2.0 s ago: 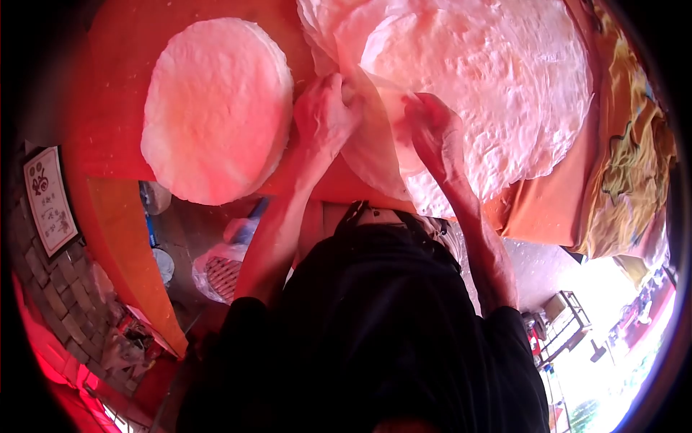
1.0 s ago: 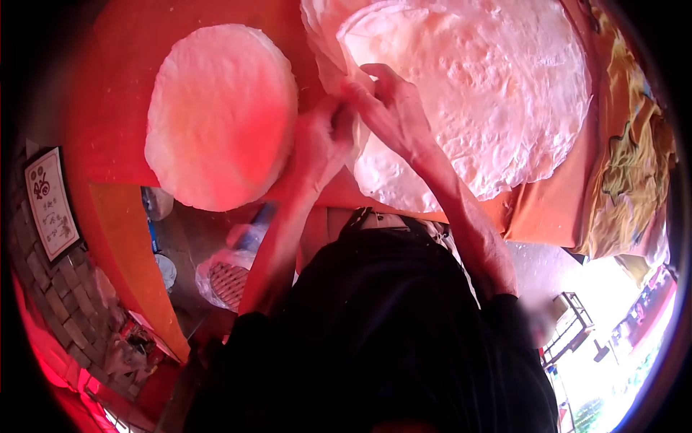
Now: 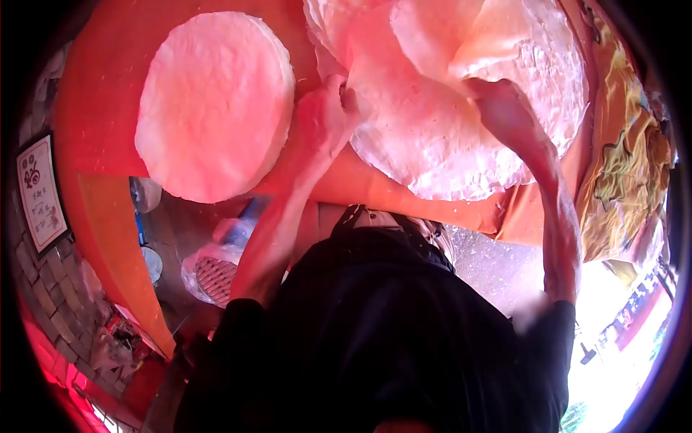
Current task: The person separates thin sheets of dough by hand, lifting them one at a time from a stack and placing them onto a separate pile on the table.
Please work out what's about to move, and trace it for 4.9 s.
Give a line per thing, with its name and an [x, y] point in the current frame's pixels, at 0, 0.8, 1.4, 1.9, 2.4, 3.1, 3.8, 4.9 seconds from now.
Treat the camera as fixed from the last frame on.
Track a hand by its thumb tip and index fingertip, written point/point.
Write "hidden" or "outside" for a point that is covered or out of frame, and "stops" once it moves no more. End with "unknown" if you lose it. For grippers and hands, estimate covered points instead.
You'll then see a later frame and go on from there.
bunch of thin round dough sheets: [470, 32] [451, 99] [509, 105] [505, 61] [543, 30] [547, 10] outside [555, 20]
left hand: [350, 90]/[337, 83] [337, 85]/[349, 88] [370, 86]/[382, 90] [354, 113]/[351, 108] [405, 90]/[400, 84] [463, 12]/[463, 16] [466, 9]/[465, 12] [384, 94]/[379, 94]
right hand: [482, 95]/[467, 81] [386, 151]/[406, 112] [557, 73]/[546, 51] [501, 116]/[490, 99] [606, 58]/[603, 54] [582, 31]/[577, 23] [547, 49]/[540, 34] [552, 41]/[546, 32]

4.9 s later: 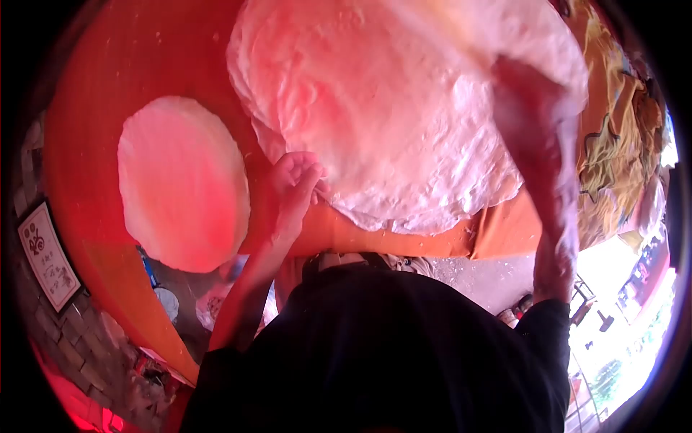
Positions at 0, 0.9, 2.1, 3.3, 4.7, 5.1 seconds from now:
bunch of thin round dough sheets: [497, 32] [410, 122] [537, 149] [416, 161] [364, 130] [364, 134]
left hand: [317, 166]/[316, 162] [320, 199]/[322, 196] [318, 190]/[322, 184] [355, 231]/[357, 230] [286, 169]/[283, 156] [294, 178]/[289, 161]
right hand: [494, 67]/[485, 54] [395, 196]/[388, 189] [613, 195]/[627, 150] [360, 248]/[388, 189] [473, 139]/[467, 137] [472, 139]/[475, 130]

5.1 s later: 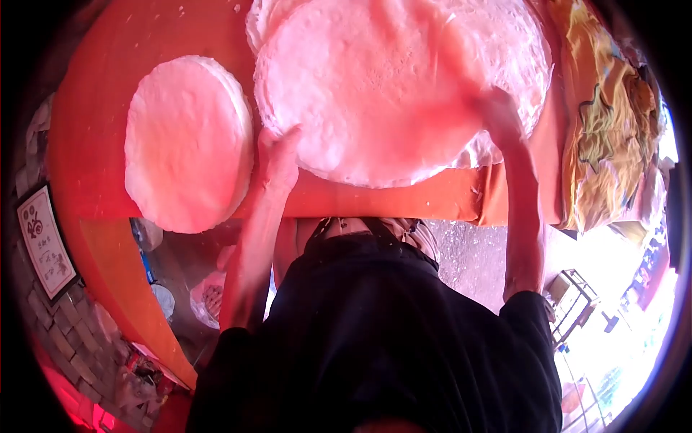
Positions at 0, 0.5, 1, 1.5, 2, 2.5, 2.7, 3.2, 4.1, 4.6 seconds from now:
bunch of thin round dough sheets: [370, 89] [397, 94] [174, 132] [193, 150] [197, 138] stops
bunch of thin round dough sheets: hidden hidden [476, 49] [476, 49] [476, 49] [476, 49] [483, 46] [486, 45] [503, 54] [564, 55]
thin round dough sheet: hidden hidden hidden hidden hidden hidden hidden hidden [381, 52] [410, 108]
left hand: [301, 124]/[297, 111] [295, 103]/[292, 83] [122, 202]/[121, 186] [135, 207]/[142, 197] [136, 227]/[136, 222] [247, 171]/[242, 156] [299, 163]/[296, 147] [380, 155]/[379, 145] [373, 116]/[384, 115] [371, 162]/[376, 171]
right hand: [471, 94]/[473, 91] [512, 48]/[505, 31] [232, 65]/[232, 62] [233, 104]/[248, 80] [412, 93]/[427, 70] [545, 113]/[544, 115] [546, 105]/[542, 110] [570, 24]/[563, 12] [577, 92]/[571, 80] unknown

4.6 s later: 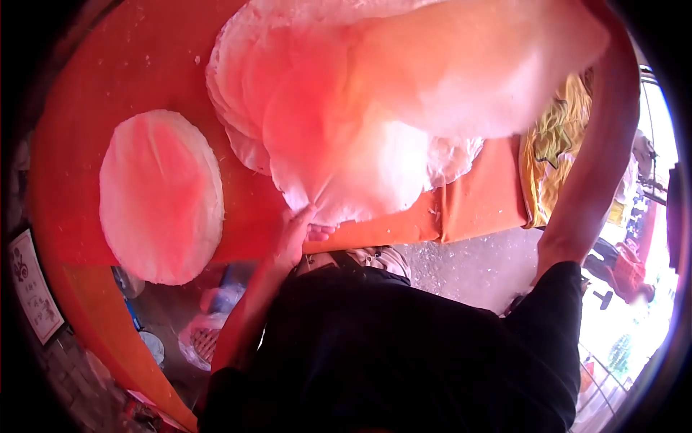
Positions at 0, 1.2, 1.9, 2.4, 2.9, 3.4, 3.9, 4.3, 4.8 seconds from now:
bunch of thin round dough sheets: [481, 65] [444, 123] [455, 119] [518, 95] [423, 59] [502, 68] [543, 73] [353, 83] [342, 114]
thin round dough sheet: hidden [348, 67] [348, 67] [360, 67] [301, 133] [296, 73] [350, 121] [342, 138] hidden
thin round dough sheet: [346, 146] [323, 202] stops
left hand: [312, 204]/[320, 211] [356, 149]/[362, 153] [417, 132]/[412, 130] [307, 65]/[310, 74] [238, 174]/[244, 173] [407, 78]/[390, 61] [279, 145]/[259, 136] [281, 143]/[278, 146] [270, 173]/[277, 163]

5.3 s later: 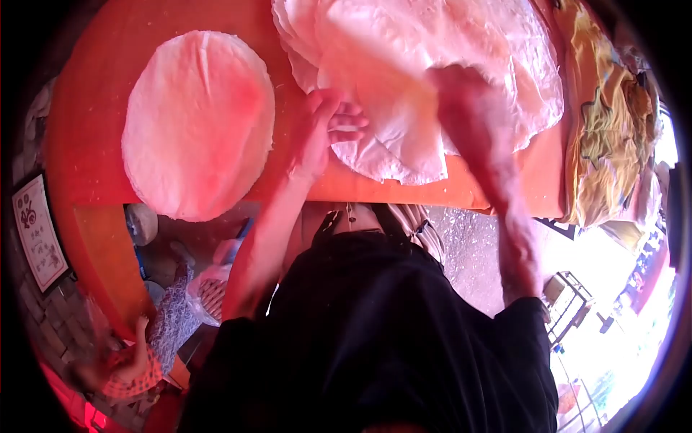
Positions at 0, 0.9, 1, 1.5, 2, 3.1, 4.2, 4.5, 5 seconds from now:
bunch of thin round dough sheets: [416, 54] [576, 175] [589, 186] [620, 130] [390, 65] [561, 146] [398, 33] [390, 11] [376, 66]
thin round dough sheet: [389, 135] [387, 31] [467, 22] [429, 76] [368, 139] hidden hidden hidden hidden
left hand: [334, 95]/[343, 99] outside unknown
right hand: [449, 93]/[434, 82] [648, 200]/[645, 182] [650, 202]/[647, 184] unknown

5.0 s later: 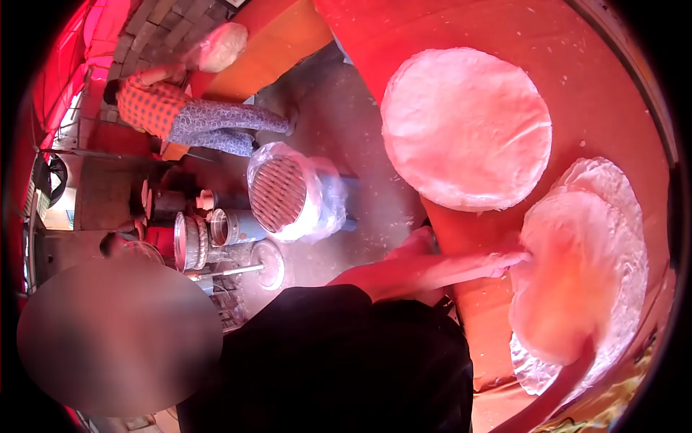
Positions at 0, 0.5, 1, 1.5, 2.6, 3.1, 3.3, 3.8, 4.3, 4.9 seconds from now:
bunch of thin round dough sheets: [566, 276] [565, 328] [507, 140] [470, 138] stops
thin round dough sheet: hidden hidden hidden hidden [597, 345] [586, 312] [577, 298] [580, 285] [593, 309] [594, 302]
left hand: [539, 257]/[545, 250] [536, 278]/[542, 270] [423, 85]/[429, 76] [398, 112]/[397, 104] [517, 291]/[523, 279] [510, 292]/[513, 286] [506, 290]/[507, 283] [500, 288]/[500, 282] [532, 254]/[536, 281] [538, 262]/[536, 261]
right hand: [592, 343]/[594, 331] [612, 368]/[615, 359] [596, 187]/[586, 176] [524, 190]/[516, 198] [624, 381]/[625, 376] [582, 352]/[577, 354] [582, 351]/[584, 356] [583, 342]/[579, 344] [600, 366]/[602, 357] [617, 359]/[619, 352]

